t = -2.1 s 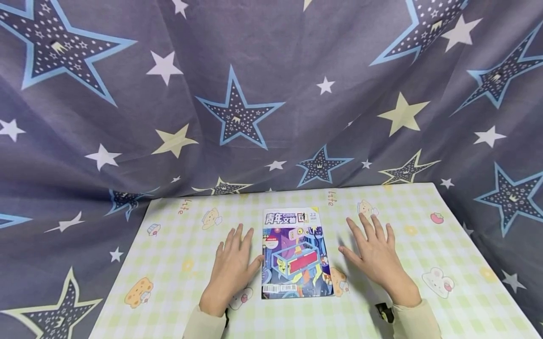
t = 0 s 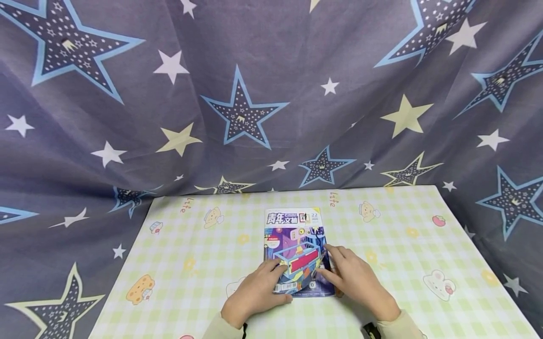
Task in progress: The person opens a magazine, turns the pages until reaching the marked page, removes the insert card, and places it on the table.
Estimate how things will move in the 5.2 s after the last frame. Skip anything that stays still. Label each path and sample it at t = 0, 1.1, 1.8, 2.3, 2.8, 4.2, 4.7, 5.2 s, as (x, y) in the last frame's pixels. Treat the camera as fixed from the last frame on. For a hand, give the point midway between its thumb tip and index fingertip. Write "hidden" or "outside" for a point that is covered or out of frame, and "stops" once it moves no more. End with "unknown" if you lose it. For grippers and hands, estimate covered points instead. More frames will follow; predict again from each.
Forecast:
colorful magazine: (298, 252) (295, 252) (263, 252) stops
left hand: (284, 278) (260, 257) (184, 279) (186, 280) (211, 266) (255, 255) (204, 265) (187, 277)
right hand: (313, 257) (297, 254) (303, 279) (310, 275) (313, 262) (300, 258) (304, 277) (305, 280)

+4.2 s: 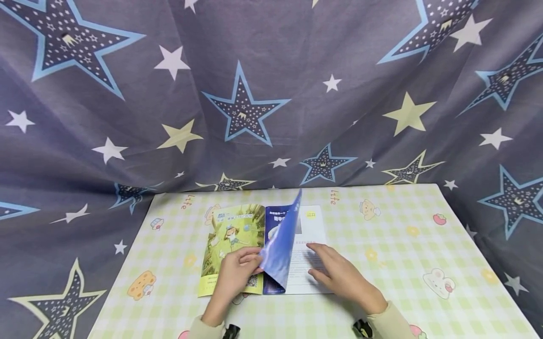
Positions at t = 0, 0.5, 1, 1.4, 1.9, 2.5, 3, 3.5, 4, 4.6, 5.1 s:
left hand: (256, 253) (204, 262) (188, 273) (188, 278) (187, 275) (223, 254) (268, 248) (272, 253) (221, 258) (193, 273) (189, 279)
right hand: (301, 256) (304, 275) (305, 277) (308, 279) (310, 268) (305, 247) (294, 249) (289, 252) (298, 271) (302, 278) (305, 273)

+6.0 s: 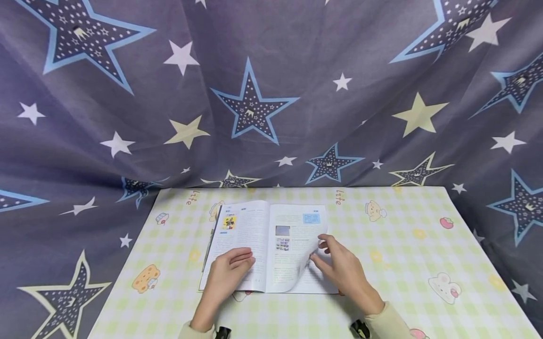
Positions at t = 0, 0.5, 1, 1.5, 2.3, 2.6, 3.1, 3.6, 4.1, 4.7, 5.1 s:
left hand: (246, 252) (274, 249) (265, 257) (220, 262) (193, 272) (192, 271) (206, 262) (244, 250) (271, 251) (258, 255) (219, 261)
right hand: (307, 246) (296, 249) (293, 256) (302, 277) (305, 276) (308, 266) (312, 252) (300, 252) (290, 258) (294, 261) (304, 277)

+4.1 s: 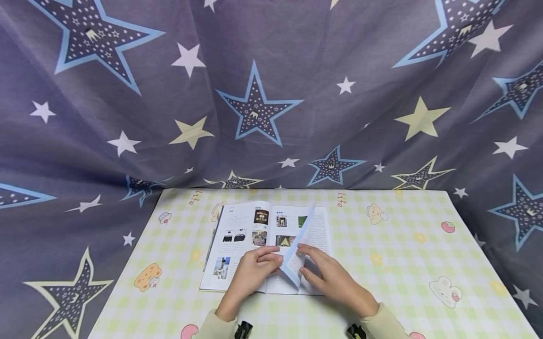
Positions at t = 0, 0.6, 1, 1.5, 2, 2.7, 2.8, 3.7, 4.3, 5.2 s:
left hand: (273, 252) (260, 255) (221, 261) (200, 268) (195, 270) (199, 265) (204, 263) (270, 252) (250, 254) (197, 268)
right hand: (291, 258) (296, 262) (305, 278) (306, 279) (311, 269) (315, 249) (312, 248) (291, 255) (296, 258) (303, 279)

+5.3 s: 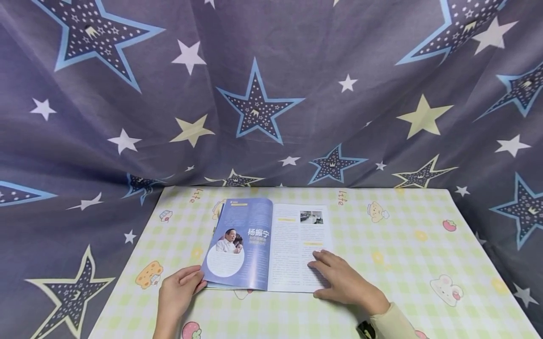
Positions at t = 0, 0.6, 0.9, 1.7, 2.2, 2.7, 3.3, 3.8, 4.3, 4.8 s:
left hand: (197, 267) (197, 265) (205, 260) (261, 247) (277, 253) (247, 253) (205, 263) (196, 265) (205, 260) (235, 249)
right hand: (304, 277) (310, 267) (314, 253) (299, 254) (291, 259) (293, 272) (297, 278) (306, 267) (314, 250) (306, 246)

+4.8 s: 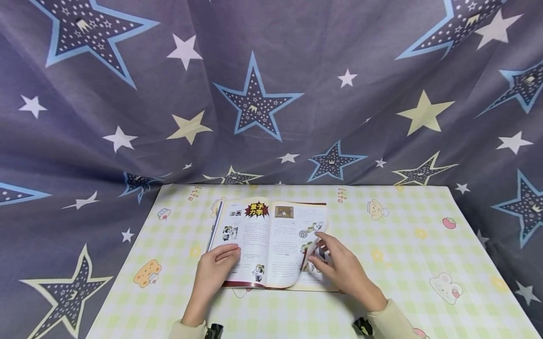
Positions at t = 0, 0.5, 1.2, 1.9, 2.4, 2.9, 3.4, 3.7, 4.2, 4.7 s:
left hand: (233, 247) (264, 245) (256, 249) (202, 259) (196, 259) (213, 253) (244, 246) (266, 244) (280, 248) (244, 246)
right hand: (305, 245) (294, 255) (291, 261) (293, 275) (303, 266) (311, 247) (306, 248) (303, 250) (299, 252) (296, 265)

